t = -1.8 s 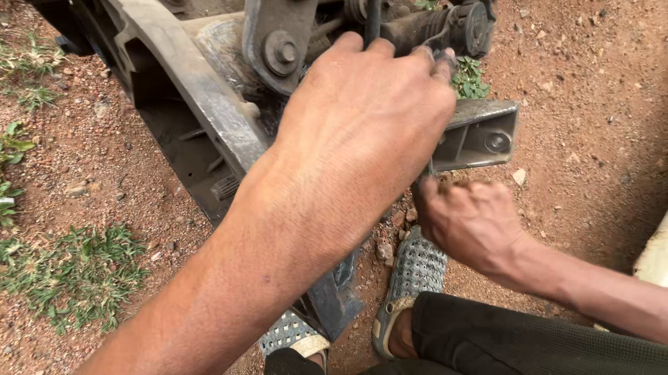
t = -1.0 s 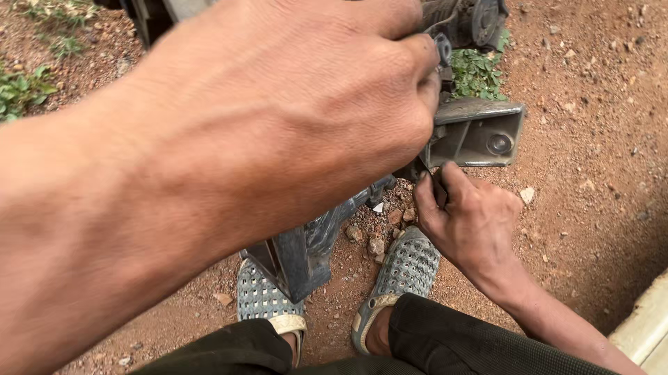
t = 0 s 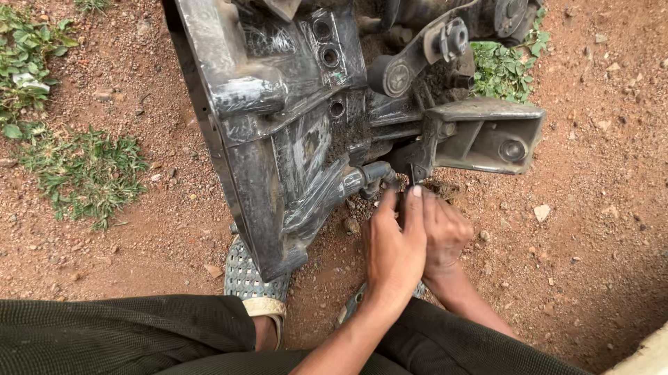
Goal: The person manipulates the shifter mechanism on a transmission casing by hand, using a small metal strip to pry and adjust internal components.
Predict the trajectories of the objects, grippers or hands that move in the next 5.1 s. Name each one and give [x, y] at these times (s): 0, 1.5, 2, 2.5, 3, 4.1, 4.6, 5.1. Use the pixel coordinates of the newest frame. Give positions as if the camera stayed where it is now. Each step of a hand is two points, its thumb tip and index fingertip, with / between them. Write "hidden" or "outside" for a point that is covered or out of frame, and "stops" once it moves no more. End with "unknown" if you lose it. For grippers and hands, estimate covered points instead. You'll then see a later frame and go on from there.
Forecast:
small flat metal strip: [412, 177] [386, 174] [401, 164] [393, 163] [395, 160] [400, 161] [404, 162] [395, 171]
left hand: [412, 191]/[406, 194] [390, 185]/[397, 180] [397, 183]/[406, 194] [395, 186]/[404, 194] [396, 184]/[408, 187] stops
right hand: [411, 192]/[421, 188] [395, 192]/[376, 187] [397, 193]/[386, 182] [402, 190]/[388, 184] [408, 185]/[390, 183] [407, 189]/[390, 184] [409, 187]/[392, 188] [406, 193]/[388, 195]

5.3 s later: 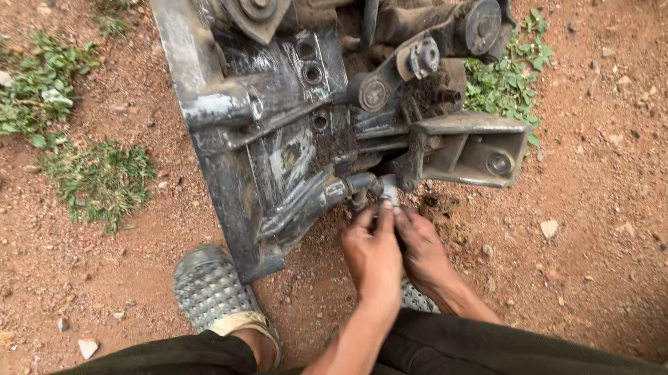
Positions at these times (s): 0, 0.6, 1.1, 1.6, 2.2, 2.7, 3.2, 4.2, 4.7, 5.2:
small flat metal strip: [389, 192] [395, 203] [411, 204] [425, 141] [380, 151] [371, 136] [370, 143] [364, 158] [385, 152] [405, 151]
left hand: [385, 212]/[393, 208] [390, 214]/[395, 210] [408, 225]/[418, 223] [423, 280]/[412, 245] [334, 142]/[325, 82] [327, 136]/[314, 83] [318, 137]/[308, 89] [314, 130]/[296, 93] [314, 131]/[288, 105] [307, 127]/[289, 106]
right hand: [395, 218]/[379, 219] [396, 223]/[378, 221] [414, 226]/[395, 232] [456, 167]/[439, 126] [392, 145]/[388, 126] [385, 143]/[378, 130] [383, 145]/[382, 128] [381, 171]/[377, 152] [389, 157]/[401, 155] [400, 153]/[406, 146]

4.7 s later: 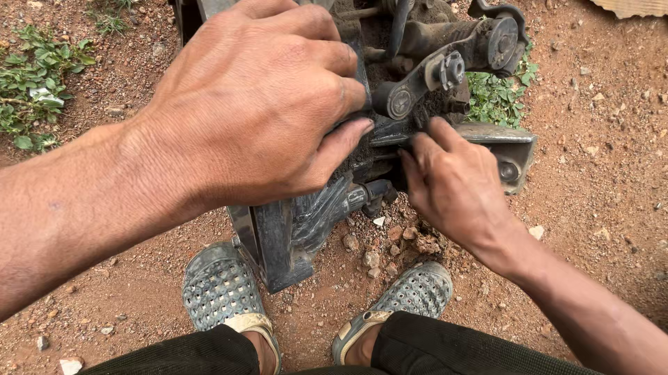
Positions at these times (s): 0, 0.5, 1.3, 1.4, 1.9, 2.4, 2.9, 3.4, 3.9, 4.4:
small flat metal strip: [403, 152] [424, 152] [407, 139] [404, 137] [391, 127] [382, 123] [427, 159] [422, 173] [415, 153] [390, 175]
left hand: [358, 128]/[328, 100] [354, 124]/[332, 102] [355, 122]/[333, 100] [353, 123]/[337, 94] [351, 125]/[330, 105] [348, 125]/[328, 106] [349, 126]/[326, 111] [347, 127]/[332, 106] [343, 127]/[322, 116] [342, 127]/[321, 116]
right hand: [407, 158]/[418, 156] [420, 154]/[424, 148] [420, 119]/[423, 145] [394, 142]/[399, 164] [401, 132]/[404, 149] [385, 118]/[394, 139] [426, 165]/[421, 175] [414, 175]/[414, 184] [423, 172]/[421, 162] [395, 182]/[393, 173]

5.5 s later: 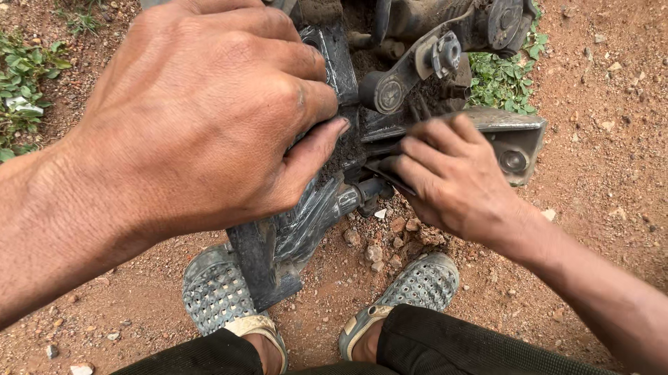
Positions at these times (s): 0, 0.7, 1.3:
small flat metal strip: [388, 177] [405, 184] [410, 163]
right hand: [397, 163]/[389, 143] [389, 194]/[394, 179] [394, 171]/[405, 167]

